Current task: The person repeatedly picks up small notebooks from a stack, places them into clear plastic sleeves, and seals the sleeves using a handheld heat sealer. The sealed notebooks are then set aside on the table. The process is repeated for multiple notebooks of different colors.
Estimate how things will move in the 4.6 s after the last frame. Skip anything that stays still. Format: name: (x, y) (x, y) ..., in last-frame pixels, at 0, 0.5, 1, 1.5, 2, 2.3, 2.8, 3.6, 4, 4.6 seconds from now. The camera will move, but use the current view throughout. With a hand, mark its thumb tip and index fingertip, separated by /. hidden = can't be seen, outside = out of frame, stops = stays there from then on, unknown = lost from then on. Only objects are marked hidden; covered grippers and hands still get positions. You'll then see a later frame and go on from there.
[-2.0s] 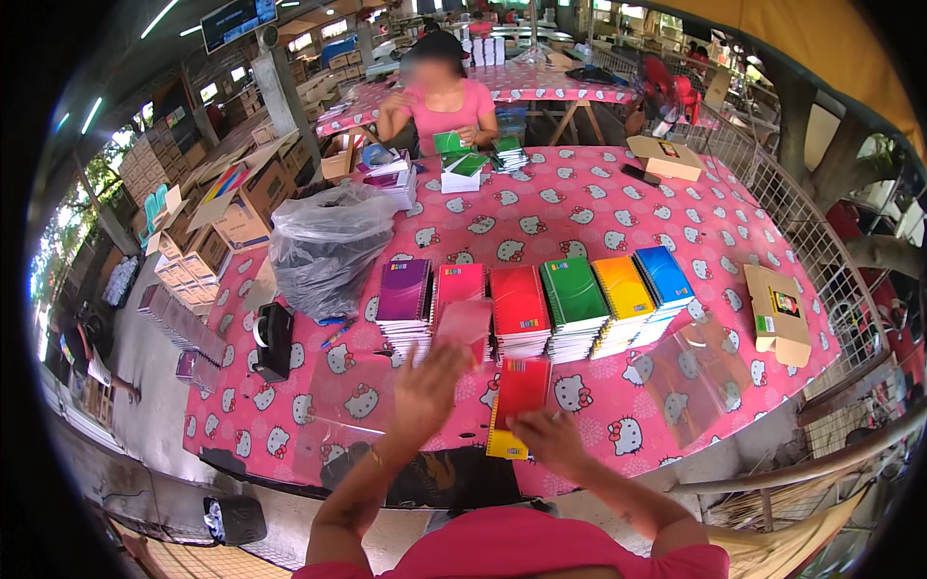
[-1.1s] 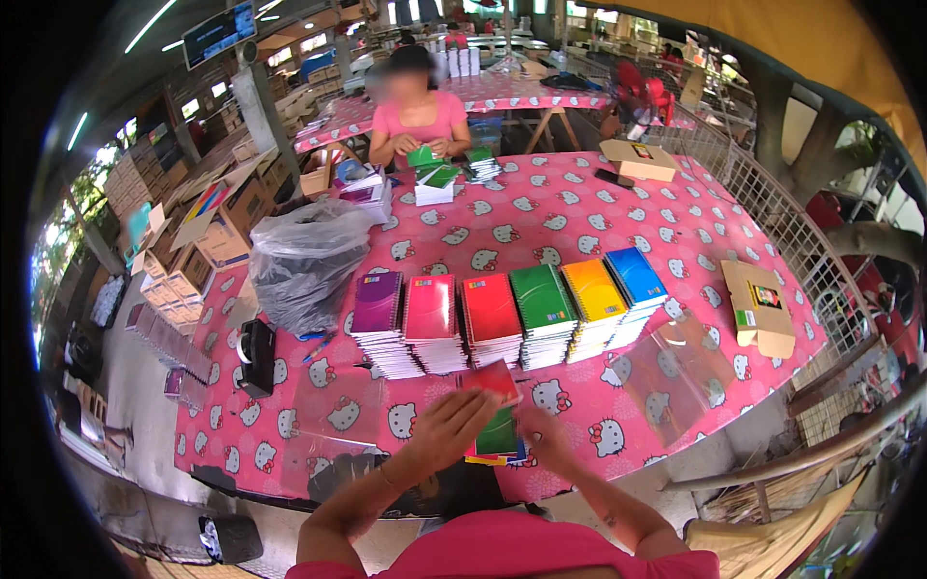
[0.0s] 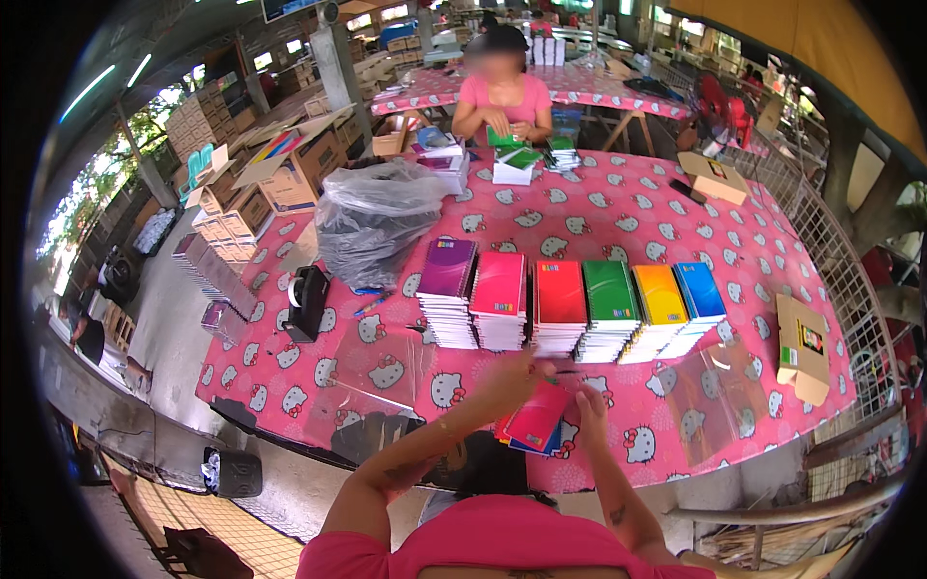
bundle of small spiral notebooks: (533, 424) (534, 418) (531, 428) (372, 424) (349, 410) (336, 408) (333, 393) (370, 372) (367, 373) (354, 371)
purple spiral notebook: (448, 268) (470, 274) (545, 417) (411, 414) hidden hidden hidden hidden hidden hidden
left hand: (541, 365)/(526, 348) (456, 306)/(452, 278) (529, 405)/(512, 388) (398, 441)/(396, 413) (375, 433)/(364, 389) (347, 422)/(334, 371) (346, 388)/(327, 368) (365, 361)/(355, 375) (344, 362)/(349, 370) (331, 367)/(332, 362)
right hand: (575, 396)/(582, 383) (557, 407)/(569, 393) (550, 392)/(548, 386) (433, 388)/(421, 385) (366, 429)/(397, 392) (370, 432)/(390, 394) (397, 431)/(409, 382) (419, 377)/(423, 362) (396, 379)/(401, 378) (354, 415)/(356, 395)

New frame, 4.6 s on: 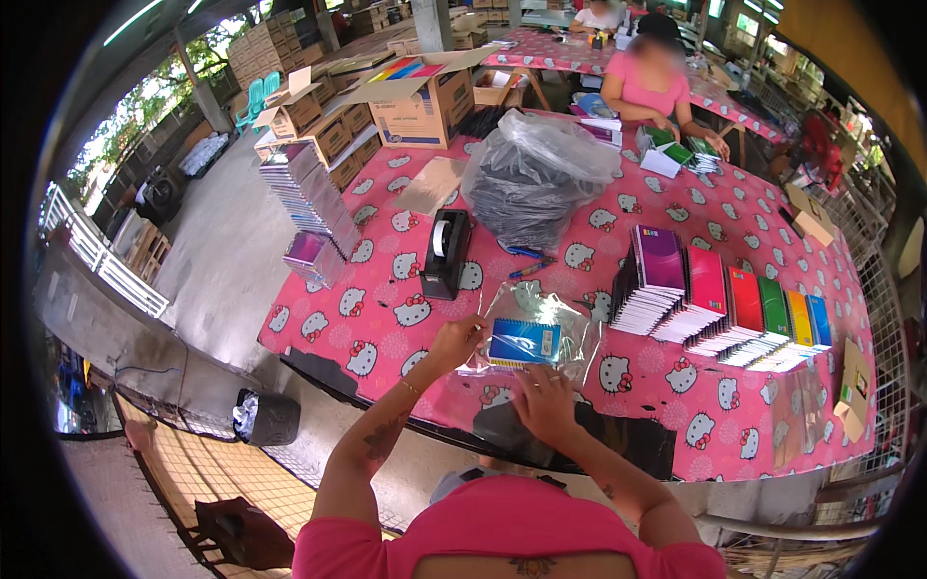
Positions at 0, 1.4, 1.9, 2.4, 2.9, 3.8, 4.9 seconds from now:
clear plastic wrapping sheet: (527, 347) (530, 348) (533, 347) (524, 346) (534, 341) (527, 328) (513, 339)
left hand: (484, 333)/(483, 327) (520, 355)/(528, 339) (496, 355)/(497, 335) (428, 298)/(431, 300) (530, 343)/(512, 345) (509, 350)/(506, 321) (469, 318)/(475, 311)
right hand: (515, 393)/(522, 371) (570, 363)/(579, 334) (540, 378)/(547, 349) (541, 378)/(545, 352) (539, 377)/(545, 356) (558, 307)/(554, 307) (503, 352)/(509, 328)

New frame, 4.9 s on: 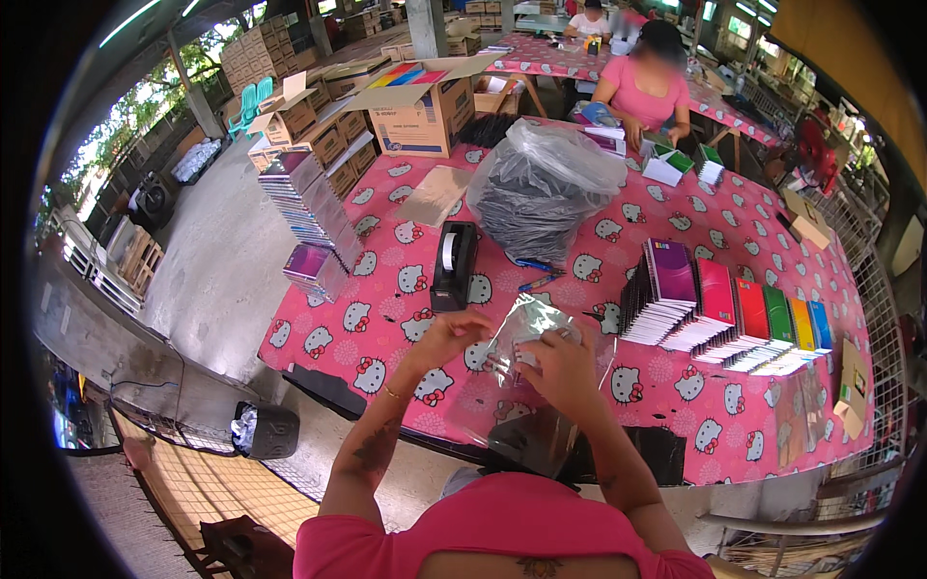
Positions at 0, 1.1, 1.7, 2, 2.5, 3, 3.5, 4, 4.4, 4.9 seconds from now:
left hand: (482, 333)/(488, 326) (534, 343)/(546, 335) (526, 340)/(516, 300) (537, 339)/(522, 296) (530, 345)/(531, 319) (535, 352)/(534, 338) (541, 341)/(538, 333) (530, 321)/(523, 312) (438, 279)/(439, 285) (529, 328)/(526, 323)
right hand: (521, 369)/(526, 344) (547, 388)/(539, 358) (541, 338)/(537, 310) (550, 330)/(543, 306) (550, 351)/(543, 316) (548, 360)/(552, 334) (552, 333)/(551, 322) (550, 346)/(550, 330) stops

